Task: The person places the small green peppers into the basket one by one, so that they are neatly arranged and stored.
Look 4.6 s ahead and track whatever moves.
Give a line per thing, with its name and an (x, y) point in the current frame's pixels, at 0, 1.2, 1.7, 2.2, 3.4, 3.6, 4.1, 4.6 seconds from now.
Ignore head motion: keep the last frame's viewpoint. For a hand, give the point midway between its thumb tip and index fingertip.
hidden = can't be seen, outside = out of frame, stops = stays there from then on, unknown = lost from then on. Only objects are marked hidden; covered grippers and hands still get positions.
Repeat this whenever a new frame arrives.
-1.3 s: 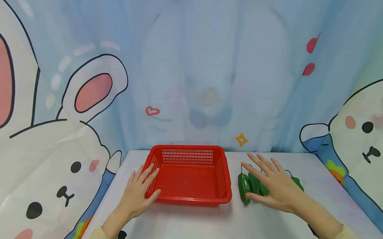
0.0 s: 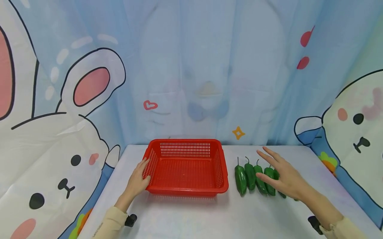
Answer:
small green pepper: hidden (292, 183) (294, 181) (297, 176) (243, 153) (233, 152) (201, 152) (182, 156)
right hand: (265, 161) (298, 174) (301, 175) (305, 171) (253, 148) (244, 147) (213, 147) (194, 149)

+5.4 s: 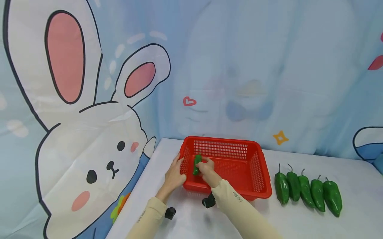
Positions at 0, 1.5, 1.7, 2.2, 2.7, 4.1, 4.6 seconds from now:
right hand: (210, 160) (205, 164) (207, 163) (215, 154) (231, 147) (314, 154) (333, 166)

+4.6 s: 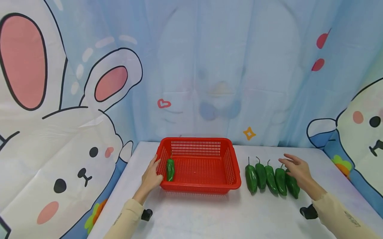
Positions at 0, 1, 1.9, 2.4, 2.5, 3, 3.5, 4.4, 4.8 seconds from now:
small green pepper: (293, 184) (293, 184) (293, 179) (290, 169) (288, 167) (269, 160) (248, 153) (209, 154) (196, 157)
right hand: (291, 155) (306, 167) (302, 168) (301, 158) (299, 156) (279, 148) (257, 141) (219, 143) (206, 146)

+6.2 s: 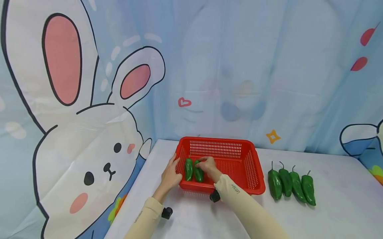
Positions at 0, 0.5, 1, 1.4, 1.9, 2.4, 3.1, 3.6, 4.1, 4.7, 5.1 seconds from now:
right hand: (208, 161) (207, 163) (213, 158) (221, 151) (236, 144) (258, 144) (291, 155) (305, 157) (308, 164) (313, 166) (315, 173)

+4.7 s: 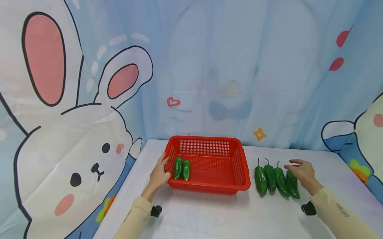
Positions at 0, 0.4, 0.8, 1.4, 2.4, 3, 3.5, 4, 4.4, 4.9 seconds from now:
small green pepper: (292, 184) (291, 184) (291, 184) (290, 176) (265, 156) (235, 148) (213, 149) (200, 154) (196, 162) (193, 170)
right hand: (296, 162) (298, 169) (298, 170) (299, 163) (275, 143) (245, 135) (223, 136) (210, 142) (205, 149) (204, 158)

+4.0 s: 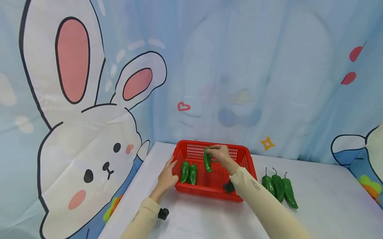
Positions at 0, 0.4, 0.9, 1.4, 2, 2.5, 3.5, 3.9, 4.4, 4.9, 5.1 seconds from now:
small green pepper: (208, 159) (203, 167) (200, 175) stops
right hand: (218, 148) (213, 155) (211, 163) (210, 167) (212, 164) (218, 159) (244, 148) (262, 149) (282, 157) (295, 165) (299, 168)

